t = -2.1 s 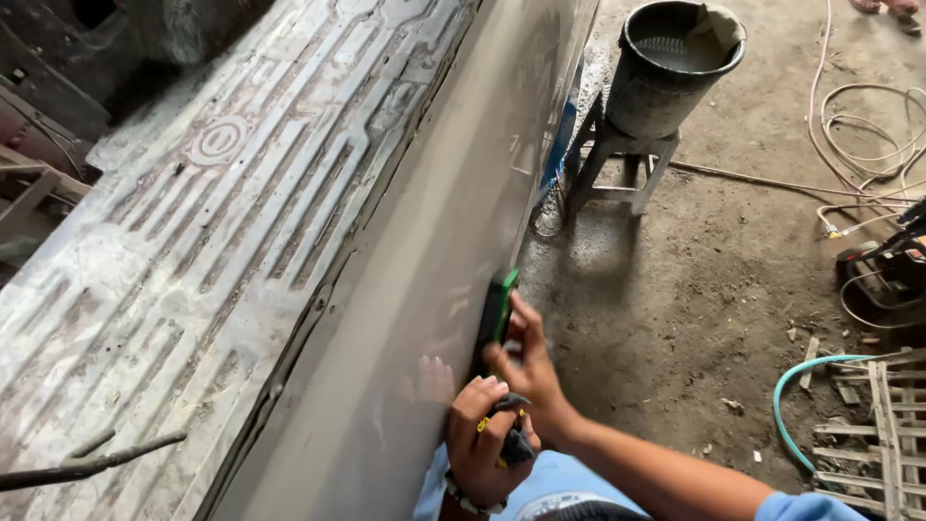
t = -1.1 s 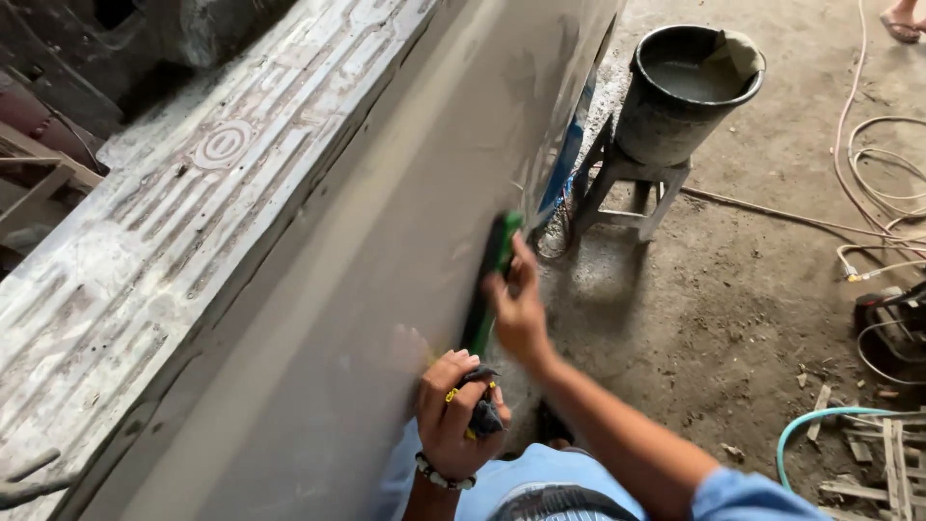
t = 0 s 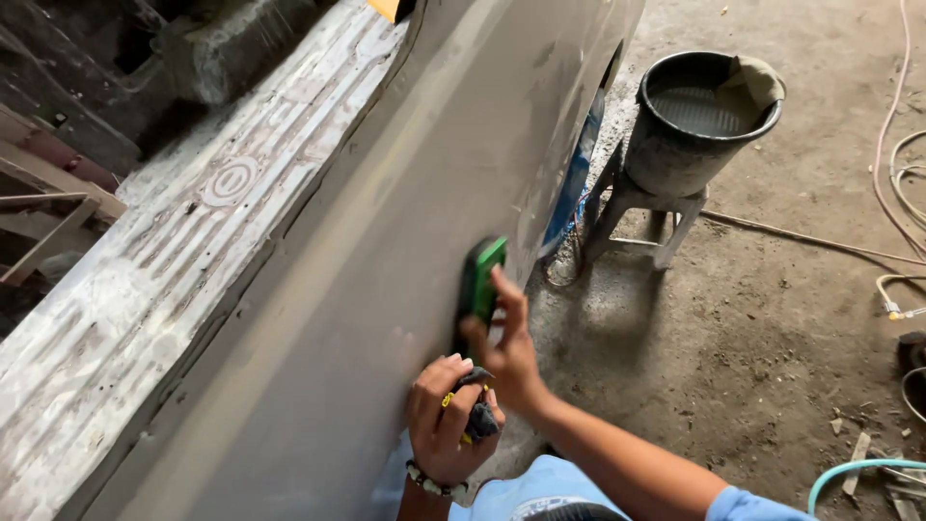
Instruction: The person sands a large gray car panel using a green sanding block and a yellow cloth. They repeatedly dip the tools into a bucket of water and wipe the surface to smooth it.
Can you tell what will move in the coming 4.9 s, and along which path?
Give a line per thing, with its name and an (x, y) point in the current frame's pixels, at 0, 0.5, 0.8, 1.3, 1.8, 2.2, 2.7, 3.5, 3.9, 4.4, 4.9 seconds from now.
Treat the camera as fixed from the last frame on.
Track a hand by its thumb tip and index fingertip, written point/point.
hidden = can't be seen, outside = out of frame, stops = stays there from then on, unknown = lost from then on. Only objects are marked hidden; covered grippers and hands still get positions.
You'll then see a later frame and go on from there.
green sanding block: (479, 301) (491, 260) (483, 284) (524, 255) (510, 346) (504, 379) (499, 382) (498, 388) (504, 393) (505, 391) (485, 373)
yellow cloth with gray patch: (472, 407) (463, 407) (465, 396) (489, 395) (506, 398) (491, 432) (485, 437) (486, 440) (488, 445) (487, 443) (476, 433)
left hand: (486, 392)/(475, 381) (478, 390)/(467, 380) (478, 383)/(467, 372) (504, 387)/(492, 362) (516, 377)/(477, 342) (511, 418)/(476, 378) (502, 421)/(470, 382) (500, 425)/(466, 388) (503, 428)/(468, 394) (502, 423)/(468, 390) (496, 412)/(458, 389)
right hand: (469, 324)/(496, 275) (480, 256)/(510, 207) (470, 293)/(502, 243) (521, 237)/(544, 205) (568, 312)/(529, 281) (499, 302)/(501, 250) (489, 305)/(484, 259) (474, 275)/(535, 187) (486, 251)/(520, 188) (462, 278)/(519, 192) (512, 413)/(519, 339)

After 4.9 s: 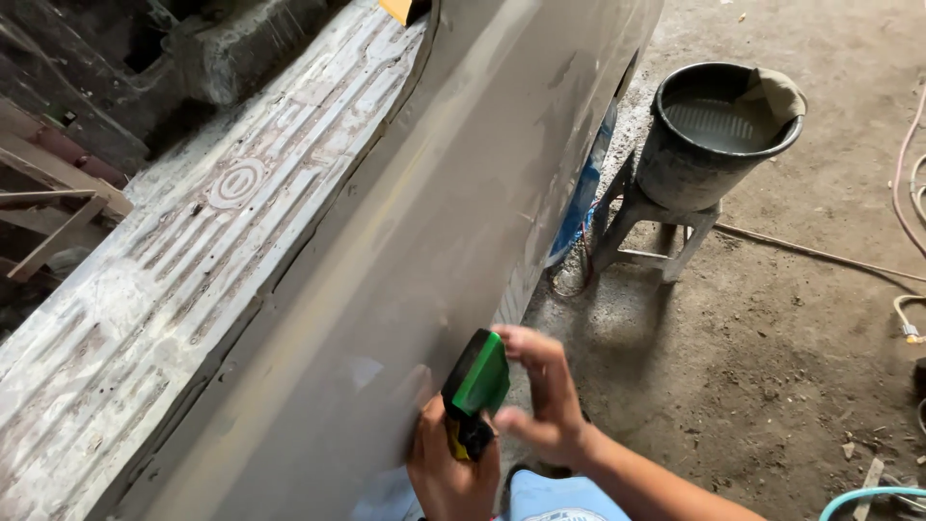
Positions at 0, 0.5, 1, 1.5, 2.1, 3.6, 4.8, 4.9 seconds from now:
green sanding block: (477, 376) (481, 343) (510, 317) (526, 268) (499, 312) (528, 275) (527, 286) (524, 290)
yellow cloth with gray patch: (466, 436) (483, 440) (488, 440) (482, 434) (487, 427) (489, 417) (533, 391) (535, 391)
left hand: (486, 416)/(449, 391) (499, 438)/(462, 377) (502, 431)/(477, 390) (493, 418)/(479, 390) (502, 412)/(485, 384) (511, 407)/(497, 381) (543, 381)/(535, 354) (543, 375)/(535, 350)
right hand: (501, 417)/(512, 344) (478, 394)/(492, 358) (505, 313)/(537, 258) (517, 258)/(549, 211) (495, 307)/(524, 256) (534, 255)/(558, 224) (525, 283)/(554, 240) (521, 292)/(548, 245)

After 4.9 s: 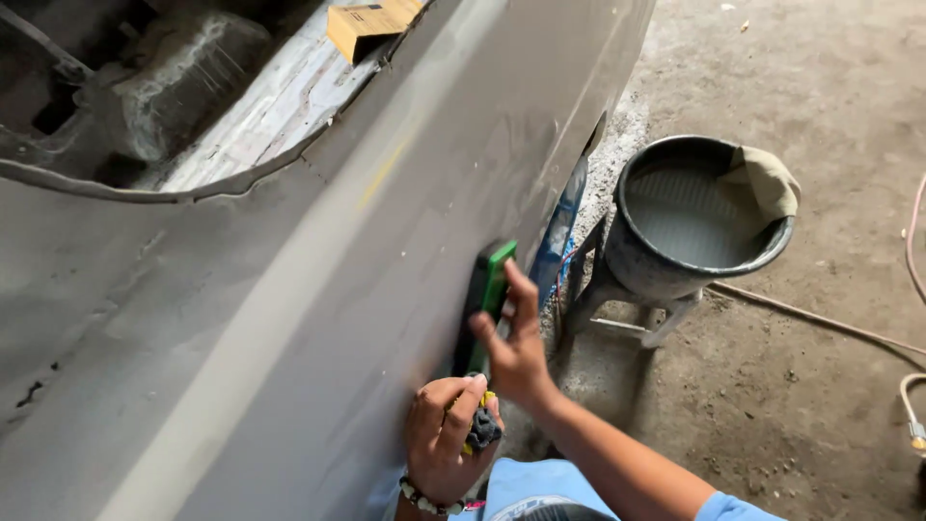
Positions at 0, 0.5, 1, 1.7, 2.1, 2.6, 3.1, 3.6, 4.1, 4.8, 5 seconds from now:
green sanding block: (485, 307) (511, 268) (496, 309) (494, 317) (496, 319) (496, 312) (492, 317) (492, 324) (503, 316) (509, 306) (486, 330)
yellow cloth with gray patch: (480, 423) (473, 409) (486, 412) (493, 422) (490, 418) (490, 420) (483, 428) (479, 423) (484, 428) (484, 432) (487, 446)
left hand: (493, 403)/(481, 379) (488, 391)/(479, 369) (503, 395)/(493, 368) (510, 407)/(498, 378) (507, 408)/(495, 380) (480, 388)/(478, 375) (447, 402)/(469, 385) (441, 402)/(474, 392) (447, 413)/(474, 395) (443, 425)/(469, 408) (431, 425)/(479, 406)
right hand: (482, 309)/(512, 259) (511, 259)/(539, 220) (494, 304)/(528, 262) (497, 307)/(526, 269) (502, 298)/(531, 257) (492, 306)/(522, 264) (488, 310)/(517, 264) (492, 313)/(523, 266) (495, 310)/(524, 267) (504, 296)/(532, 258) (494, 318)/(523, 271)

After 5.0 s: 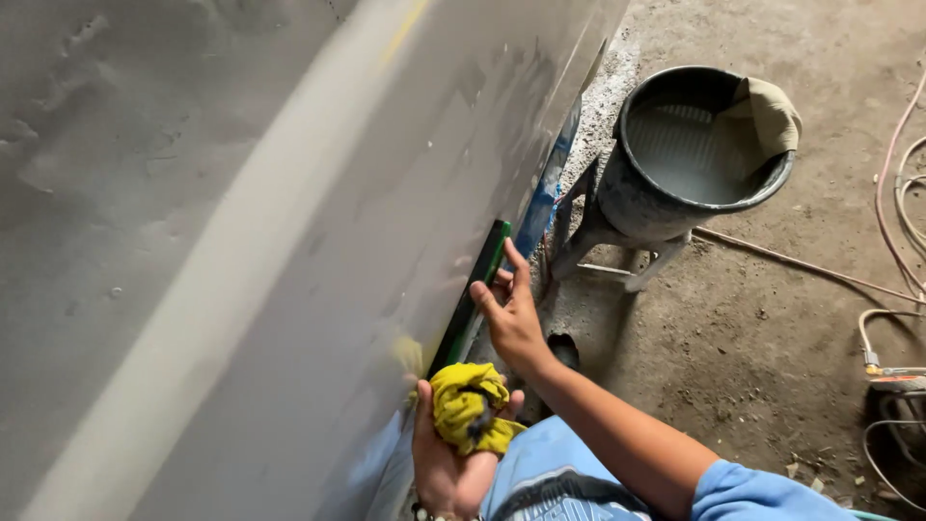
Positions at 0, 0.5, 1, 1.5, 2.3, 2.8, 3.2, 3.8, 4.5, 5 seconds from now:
green sanding block: (472, 297) (495, 273) (477, 306) (478, 305) (470, 319) (482, 302) (461, 316) (492, 274) (499, 259) (536, 227)
yellow cloth with gray patch: (472, 407) (479, 407) (482, 355) (541, 212) (447, 412) (456, 383) (463, 361) (472, 359) (481, 321) (506, 321)
left hand: (418, 387)/(464, 369) (477, 406)/(482, 372) (473, 334)/(486, 319) (521, 180)/(527, 189) (426, 384)/(446, 383) (437, 357)/(459, 353) (447, 339)/(466, 332) (454, 336)/(471, 333) (464, 300)/(479, 297) (491, 301)/(507, 299)
right hand: (479, 284)/(510, 237) (497, 262)/(529, 225) (485, 303)/(506, 261) (479, 342)/(480, 340) (469, 318)/(497, 271) (470, 315)/(499, 275) (460, 340)/(491, 292) (484, 276)/(516, 236) (488, 278)/(519, 235) (531, 213)/(559, 182)

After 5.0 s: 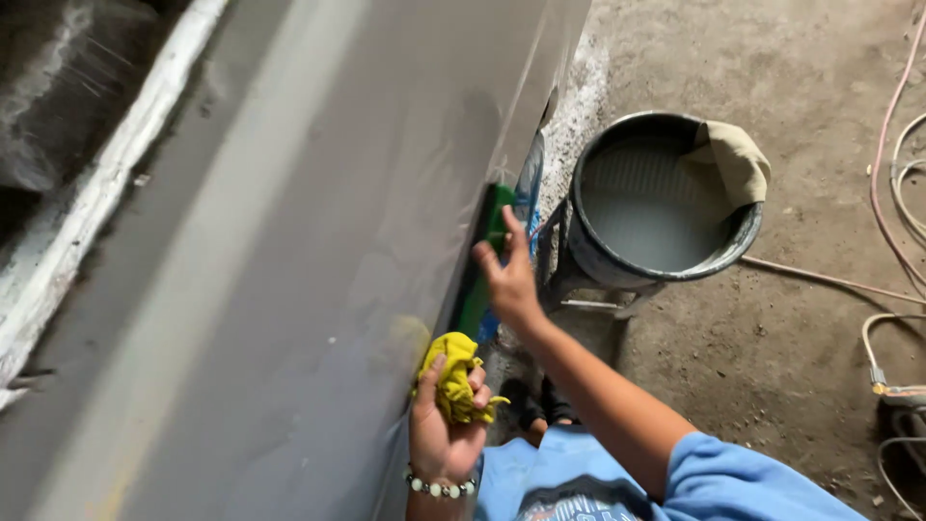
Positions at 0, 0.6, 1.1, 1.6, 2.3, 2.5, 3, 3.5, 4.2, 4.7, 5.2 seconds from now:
green sanding block: (485, 260) (489, 253) (511, 210) (507, 186) (617, 245) (628, 272) (639, 274) (630, 206) (508, 250) (460, 353) (460, 344)
yellow cloth with gray patch: (457, 378) (479, 355) (473, 317) (484, 283) (574, 263) (594, 277) (627, 259) (629, 115) (454, 175) (354, 419) (391, 315)
left hand: (437, 359)/(456, 352) (459, 336)/(481, 332) (450, 299)/(466, 293) (463, 266)/(476, 260) (580, 249)/(583, 247) (608, 261)/(595, 262) (638, 246)/(630, 243) (659, 117)/(624, 114) (472, 213)/(470, 181) (379, 455)/(382, 404) (405, 352)/(406, 309)
right hand: (476, 248)/(503, 208) (488, 252)/(517, 209) (503, 193)/(526, 161) (500, 172)/(526, 134) (616, 225)/(627, 208) (624, 250)/(642, 233) (647, 247)/(648, 239) (641, 178)/(629, 160) (510, 225)/(512, 214) (456, 324)/(465, 308) (458, 322)/(470, 293)

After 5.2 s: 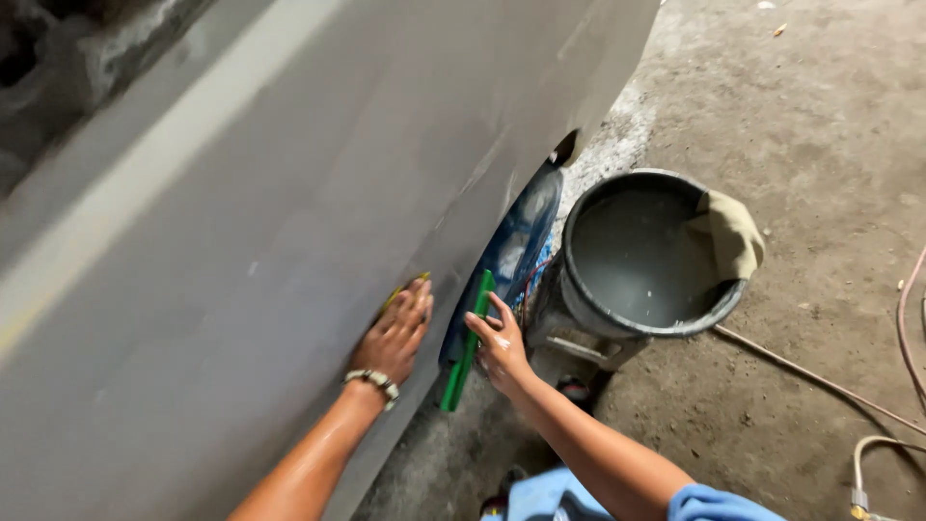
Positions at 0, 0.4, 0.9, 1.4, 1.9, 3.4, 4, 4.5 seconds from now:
green sanding block: (466, 340) (520, 299) (489, 308) (435, 339) (488, 266) (526, 207) (486, 227) (539, 325)
yellow cloth with gray patch: (408, 295) (502, 153) (432, 304) (394, 349) (467, 262) (491, 243) (485, 246) (472, 272)
left hand: (413, 333)/(424, 294) (520, 179)/(519, 151) (445, 335)/(443, 312) (397, 379)/(409, 346) (477, 288)/(486, 261) (496, 257)/(501, 244) (489, 256)/(492, 243) (471, 277)/(482, 267)
right hand: (469, 318)/(488, 294) (532, 280)/(549, 268) (497, 288)/(514, 274) (429, 331)/(460, 301) (484, 267)/(507, 243) (523, 195)/(541, 181) (480, 234)/(507, 206) (540, 302)/(553, 277)

